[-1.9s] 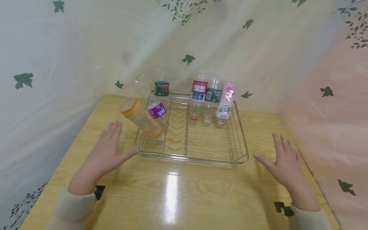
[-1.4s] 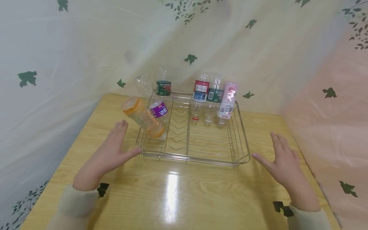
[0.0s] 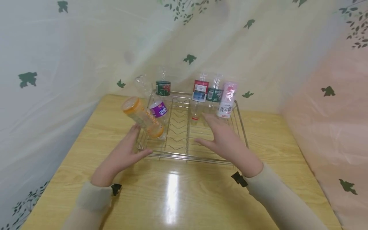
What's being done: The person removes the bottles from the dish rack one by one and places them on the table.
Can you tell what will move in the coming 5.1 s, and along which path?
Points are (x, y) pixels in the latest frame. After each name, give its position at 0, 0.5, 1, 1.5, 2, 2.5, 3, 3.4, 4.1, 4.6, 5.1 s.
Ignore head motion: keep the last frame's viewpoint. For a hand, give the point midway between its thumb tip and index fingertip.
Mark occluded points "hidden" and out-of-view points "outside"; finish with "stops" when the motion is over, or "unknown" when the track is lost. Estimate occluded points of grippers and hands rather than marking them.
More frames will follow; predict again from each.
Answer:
orange-labeled plastic bottle: (144, 118) (144, 118) (144, 118) (142, 117) (142, 118) (142, 118) (143, 114) (148, 106) (172, 110) (190, 120) (193, 129)
right hand: (199, 127) (169, 122) (154, 125) (149, 128) (147, 125) (148, 126) (148, 123) (150, 115) (177, 120) (195, 126) (203, 133)

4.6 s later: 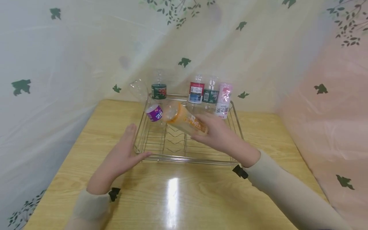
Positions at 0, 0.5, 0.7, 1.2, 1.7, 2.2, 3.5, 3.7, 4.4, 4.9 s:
orange-labeled plastic bottle: (186, 121) (189, 131) (188, 134) (190, 143) (191, 144) (188, 143) (141, 116) (133, 117) (112, 122) (112, 124)
right hand: (191, 127) (199, 134) (199, 138) (199, 144) (197, 147) (197, 141) (238, 143) stops

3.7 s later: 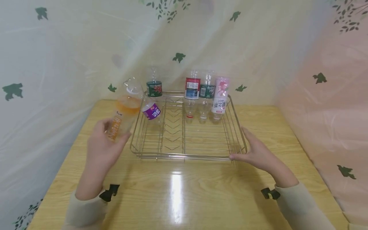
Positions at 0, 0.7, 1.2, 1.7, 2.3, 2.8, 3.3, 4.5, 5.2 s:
orange-labeled plastic bottle: (122, 116) (105, 122) (105, 124) (108, 128) (108, 128) (104, 123) stops
left hand: (121, 127) (107, 128) (109, 131) (112, 134) (110, 132) (98, 119) (97, 109) (128, 97) (138, 101)

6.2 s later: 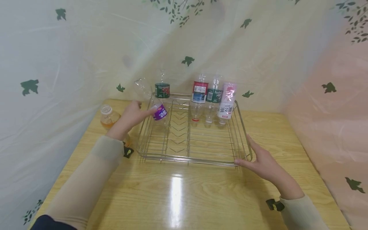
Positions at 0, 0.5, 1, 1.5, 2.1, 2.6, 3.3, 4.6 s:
clear bottle with purple label: (154, 105) (154, 105) (153, 104) (153, 105) (153, 104) (153, 101) (159, 101) (179, 106)
left hand: (149, 104) (151, 105) (155, 102) (156, 102) (156, 104) (153, 102) (159, 101) (176, 112)

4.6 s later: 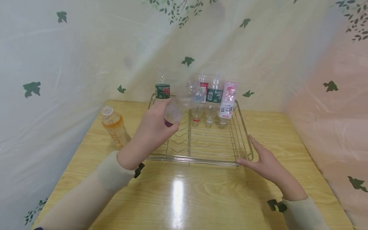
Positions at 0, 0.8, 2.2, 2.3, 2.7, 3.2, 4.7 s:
clear bottle with purple label: (179, 107) (185, 113) (191, 126) (192, 127) (194, 133) (197, 135) (214, 129)
left hand: (175, 113) (178, 115) (191, 126) (191, 127) (193, 132) (194, 136) (184, 124)
right hand: (245, 147) (246, 140) (223, 131) (220, 132) (212, 136) (209, 137) (227, 132)

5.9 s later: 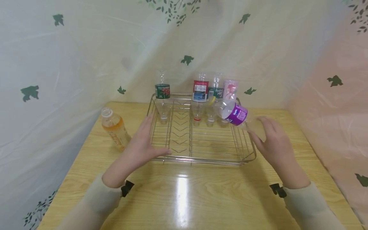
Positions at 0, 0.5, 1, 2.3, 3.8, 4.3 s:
clear bottle with purple label: (244, 119) (253, 117) (261, 115) (268, 125) (268, 128) (268, 128)
left hand: (163, 132) (157, 137) (158, 140) (153, 140) stops
right hand: (253, 125) (261, 124) (266, 124) (263, 131) (261, 131) (271, 122)

